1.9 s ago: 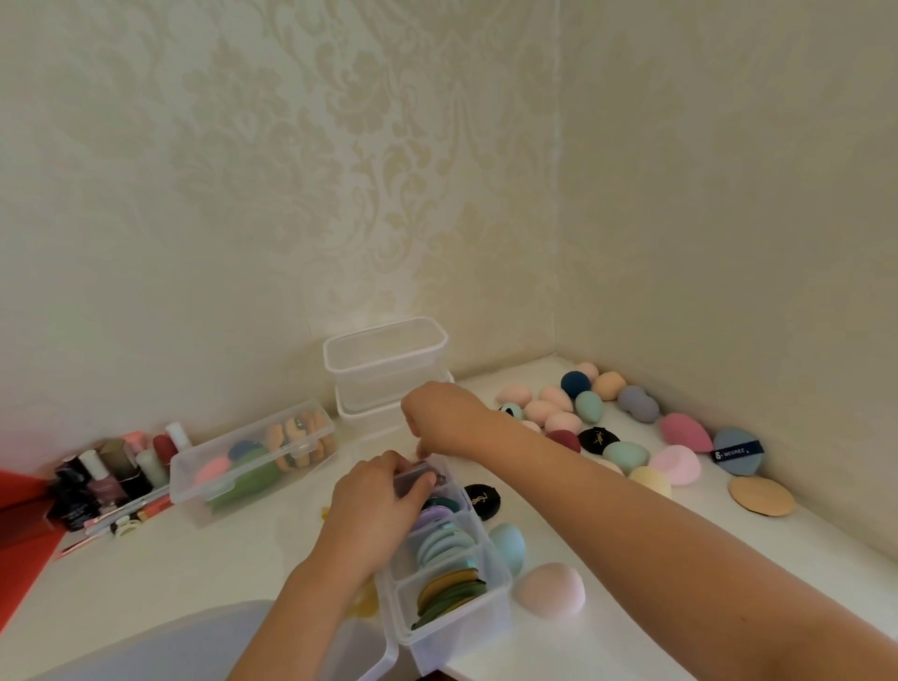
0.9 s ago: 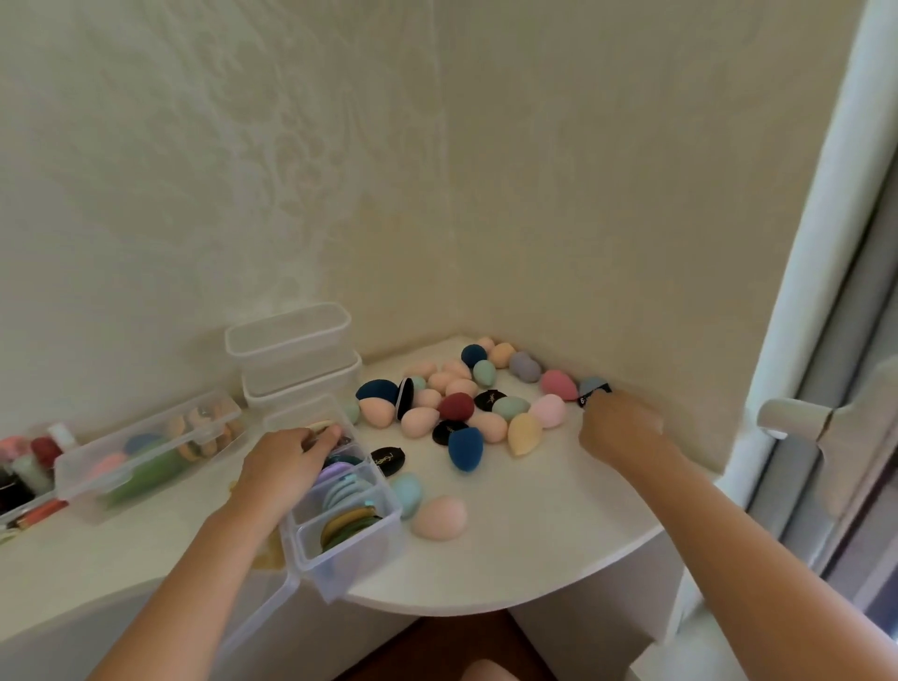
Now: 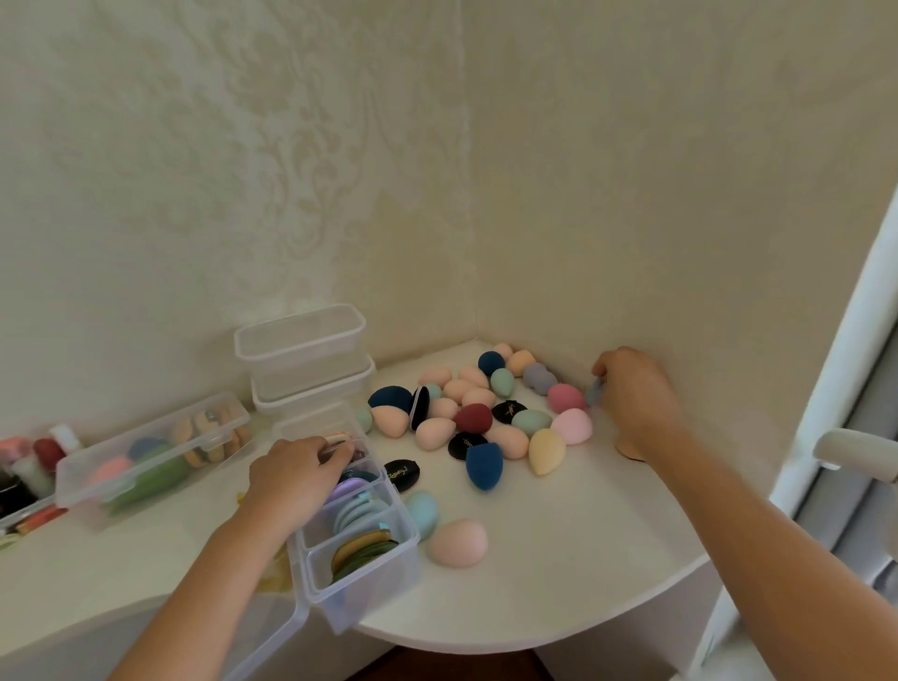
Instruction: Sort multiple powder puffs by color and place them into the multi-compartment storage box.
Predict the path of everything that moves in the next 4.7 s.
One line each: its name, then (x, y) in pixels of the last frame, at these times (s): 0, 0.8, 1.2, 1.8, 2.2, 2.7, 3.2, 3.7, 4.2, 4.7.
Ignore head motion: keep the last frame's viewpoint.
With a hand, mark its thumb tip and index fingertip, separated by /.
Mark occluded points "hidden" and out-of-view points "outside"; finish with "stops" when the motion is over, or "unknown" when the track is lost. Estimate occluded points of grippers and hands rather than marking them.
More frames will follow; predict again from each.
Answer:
blue-gray powder puff with dark ribbon: (596, 390) (431, 377) (330, 409) (319, 427) (324, 443) (317, 453) stops
multi-compartment storage box with yellow handle: (351, 528) (351, 528) (351, 528) (351, 528) (309, 545) stops
left hand: (346, 435)/(337, 451) (337, 429)/(332, 468) (319, 440)/(317, 481) (292, 416)/(307, 449) (296, 407)/(298, 454) (285, 434)/(295, 455) (313, 444)/(314, 440) (311, 446)/(319, 444) (309, 448)/(317, 445) (313, 445)/(312, 445)
right hand: (608, 384)/(601, 372) (440, 383)/(439, 370) (340, 408)/(337, 400) (342, 413)/(348, 426) (314, 435)/(328, 447) (293, 444)/(332, 444) (323, 417)/(324, 444) (333, 436)/(317, 437) (330, 441)/(319, 451) (321, 430)/(318, 426)

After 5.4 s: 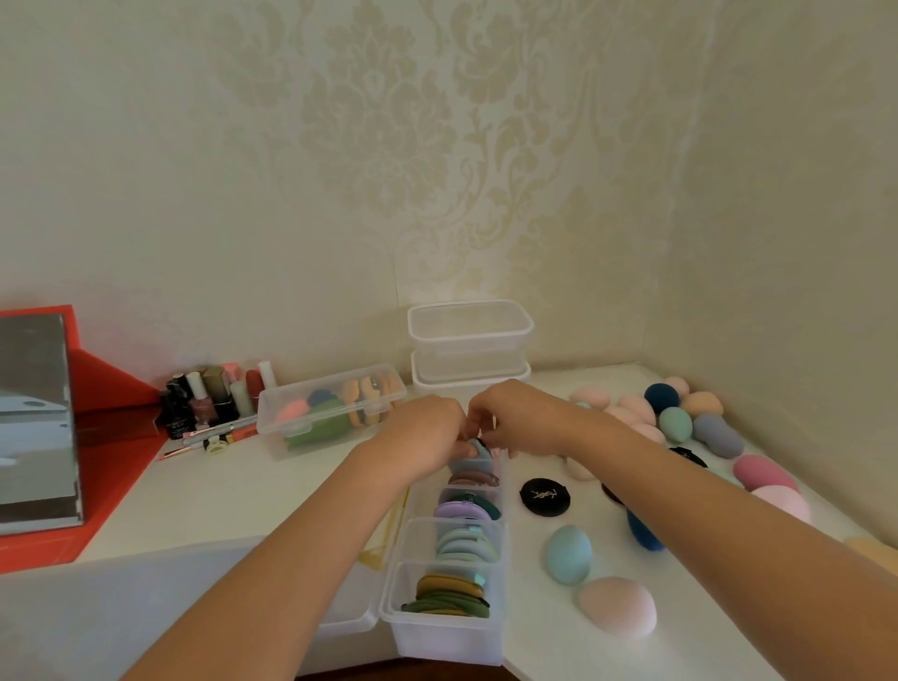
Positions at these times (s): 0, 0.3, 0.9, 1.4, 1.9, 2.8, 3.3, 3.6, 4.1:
black and tan powder puff with gold logo: (544, 497) (544, 497) (544, 497) (544, 497) (544, 497) (545, 492) (549, 440) (487, 420) (496, 439)
left hand: (476, 446)/(458, 451) (478, 447)/(469, 428) (462, 438)/(472, 441) (477, 461)/(482, 457) (474, 449)/(490, 453) (501, 446)/(502, 436) (502, 445)/(495, 406) (497, 447)/(461, 398) (506, 450)/(491, 424)
right hand: (485, 436)/(471, 436) (491, 443)/(492, 447) (486, 440)/(484, 440) (476, 443)/(482, 442) (493, 449)/(482, 436) (545, 496)/(550, 485) (556, 425)/(565, 435) (493, 403)/(494, 408) (504, 420)/(498, 434)

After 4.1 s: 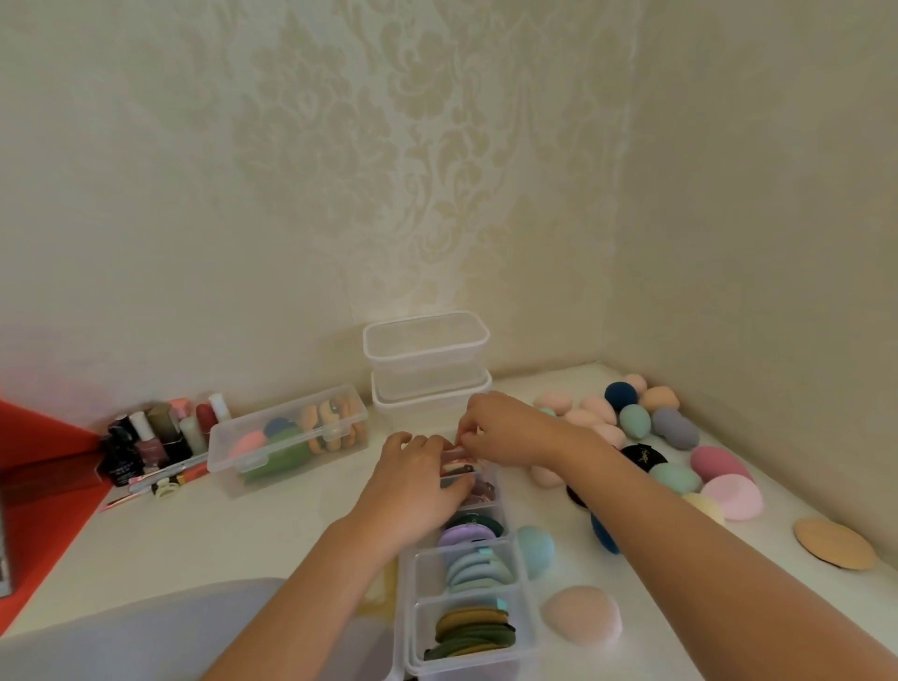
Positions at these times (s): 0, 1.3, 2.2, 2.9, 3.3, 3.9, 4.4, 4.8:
black and tan powder puff with gold logo: (643, 456) (617, 375) (462, 441) hidden hidden hidden hidden hidden
tan round powder puff: (833, 543) (833, 543) (833, 543) (835, 544) (827, 529) (460, 422) hidden hidden
left hand: (467, 465)/(452, 439) (480, 469)/(464, 440) (481, 471)/(464, 425) (490, 475)/(477, 459) (491, 469)/(478, 452) (485, 469)/(459, 450) (489, 471)/(464, 438) (488, 467)/(472, 436)
right hand: (464, 434)/(460, 449) (620, 364)/(641, 372) (464, 436)/(465, 445) (833, 513)/(826, 515) (817, 523)/(833, 520) (462, 411)/(460, 408) (463, 431)/(472, 445) (505, 412)/(492, 418)

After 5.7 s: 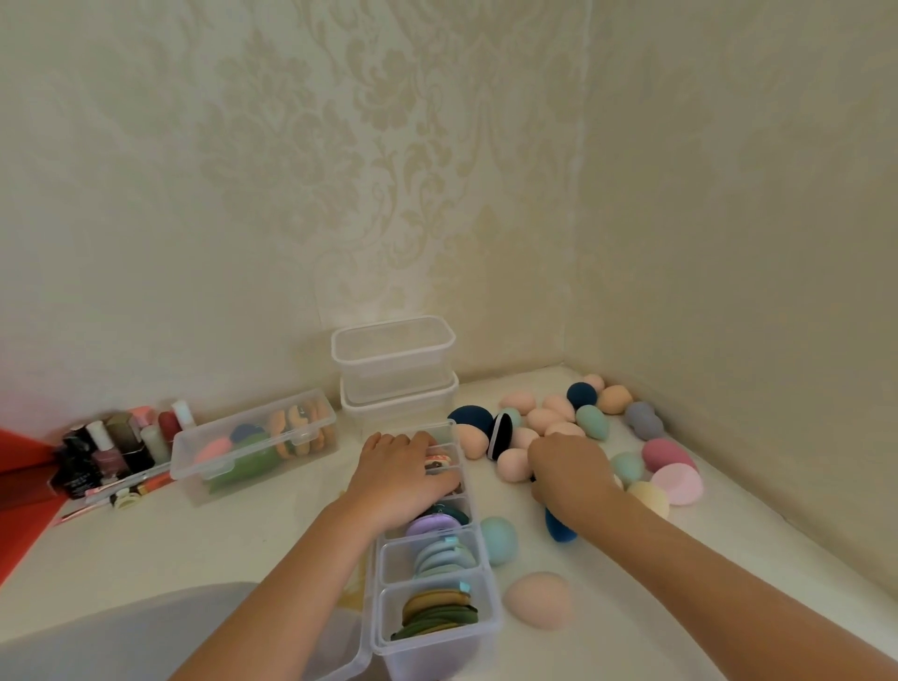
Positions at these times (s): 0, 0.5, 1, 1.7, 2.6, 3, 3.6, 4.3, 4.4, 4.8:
black and tan powder puff with gold logo: (530, 454) (512, 400) hidden hidden hidden hidden hidden hidden hidden hidden
black powder puff with white edge: (500, 435) (500, 435) (500, 435) (500, 435) (429, 412) (430, 437) (431, 440) (418, 453) stops
left hand: (456, 466)/(435, 448) (455, 464)/(428, 458) (453, 464)/(438, 455) (459, 472)/(437, 444) (463, 471)/(437, 465) (460, 469)/(447, 456) (458, 476)/(428, 443) (334, 466)/(323, 442) (293, 505)/(278, 519) (284, 540)/(282, 585)
right hand: (545, 472)/(541, 455) (518, 384)/(523, 391) (432, 420)/(424, 421) (478, 390)/(458, 393) (436, 400)/(429, 396) (450, 426)/(453, 434) (435, 430)/(431, 438) (446, 513)/(448, 458) (436, 525)/(436, 478) (460, 504)/(455, 480)

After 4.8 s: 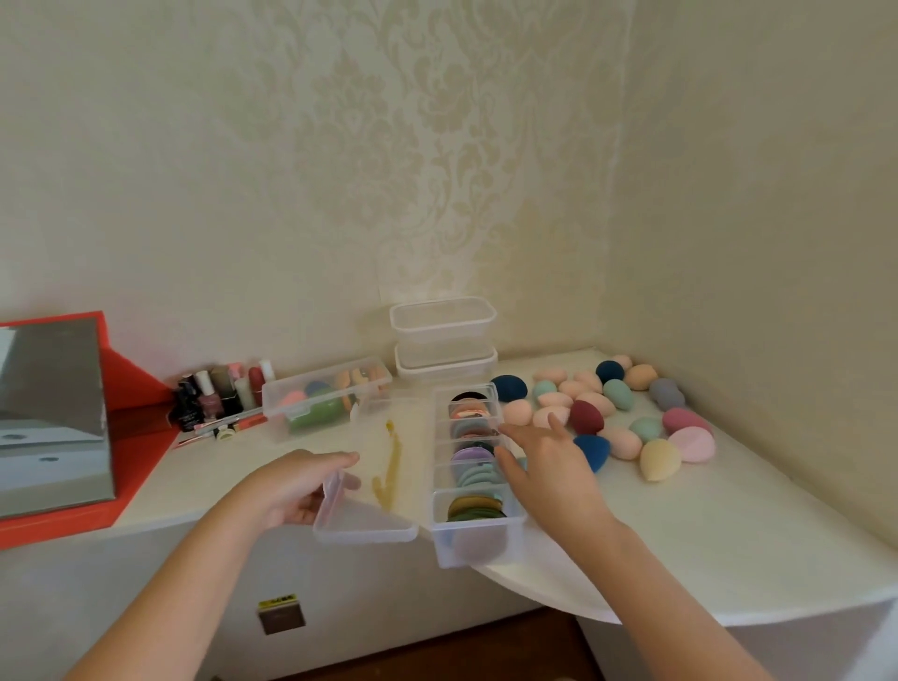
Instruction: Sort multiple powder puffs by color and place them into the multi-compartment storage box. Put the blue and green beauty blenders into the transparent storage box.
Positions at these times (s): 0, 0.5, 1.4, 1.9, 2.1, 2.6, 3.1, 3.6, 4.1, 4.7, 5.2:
multi-compartment storage box with yellow handle: (471, 477) (428, 475) (422, 460) (420, 457) (417, 458) (444, 414) (582, 290) (576, 320) (569, 345) stops
left hand: (357, 459)/(354, 494) (445, 406)/(438, 385) (425, 475)/(373, 405) (416, 479)/(376, 406) (416, 477)/(374, 404) (441, 467)/(404, 380) (557, 323)/(552, 252) (561, 344)/(552, 275) (552, 355)/(546, 337) (481, 366)/(481, 370) (339, 433)/(312, 364)
right hand: (498, 437)/(494, 421) (485, 456)/(475, 436) (475, 433)/(460, 392) (493, 457)/(489, 429) (472, 427)/(471, 410) (603, 381)/(598, 363) (639, 393)/(635, 395) (636, 392)/(631, 396) (639, 383)/(637, 389) (555, 402)/(572, 405) (561, 395)/(574, 402)

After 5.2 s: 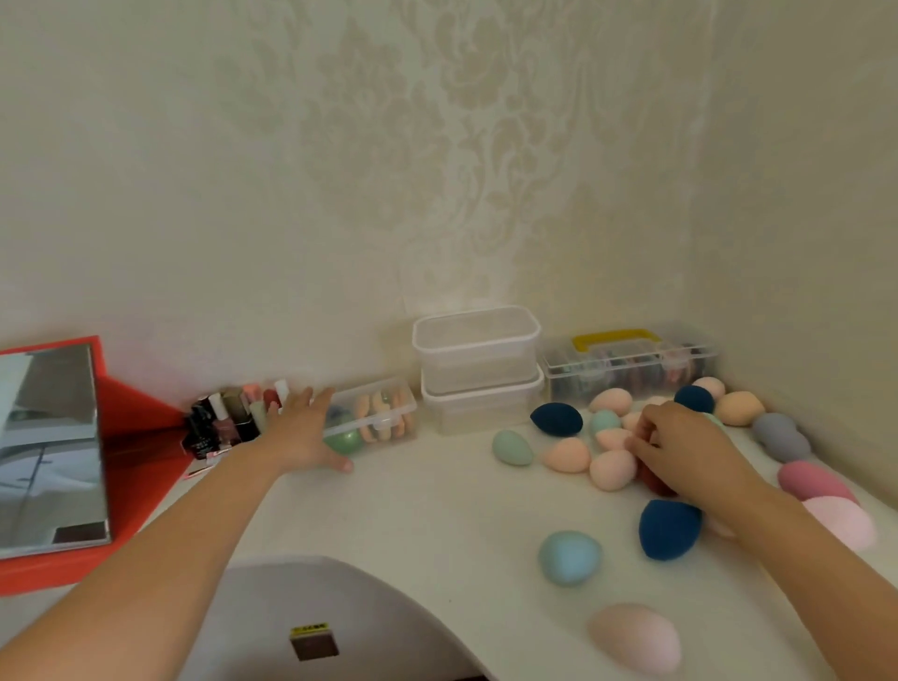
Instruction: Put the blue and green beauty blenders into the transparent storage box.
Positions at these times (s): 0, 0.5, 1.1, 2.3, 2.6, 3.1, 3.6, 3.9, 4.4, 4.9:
clear lidded box of colorful puffs: (345, 423) (357, 467) (603, 317) (614, 328) stops
empty transparent box with white-rimmed lid: (477, 347) (477, 347) (477, 347) (477, 347) (482, 342) (479, 345) (458, 347) (406, 484) (420, 517) (426, 526)
left hand: (354, 471)/(328, 386) (362, 501)/(337, 417) (607, 372)/(556, 271) (505, 370)/(502, 305) (481, 384)/(443, 318) (475, 372)/(451, 315) (449, 371)/(442, 313) (402, 523)/(405, 427) (427, 582)/(414, 512) (423, 589)/(394, 540)
right hand: (628, 434)/(646, 445) (628, 441)/(637, 449) (691, 410)/(698, 414) (637, 420)/(630, 425) (627, 430)/(627, 413) (641, 413)/(646, 370) (591, 420)/(620, 346) (476, 528)/(479, 394) (468, 535)/(477, 505) (491, 541)/(486, 541)

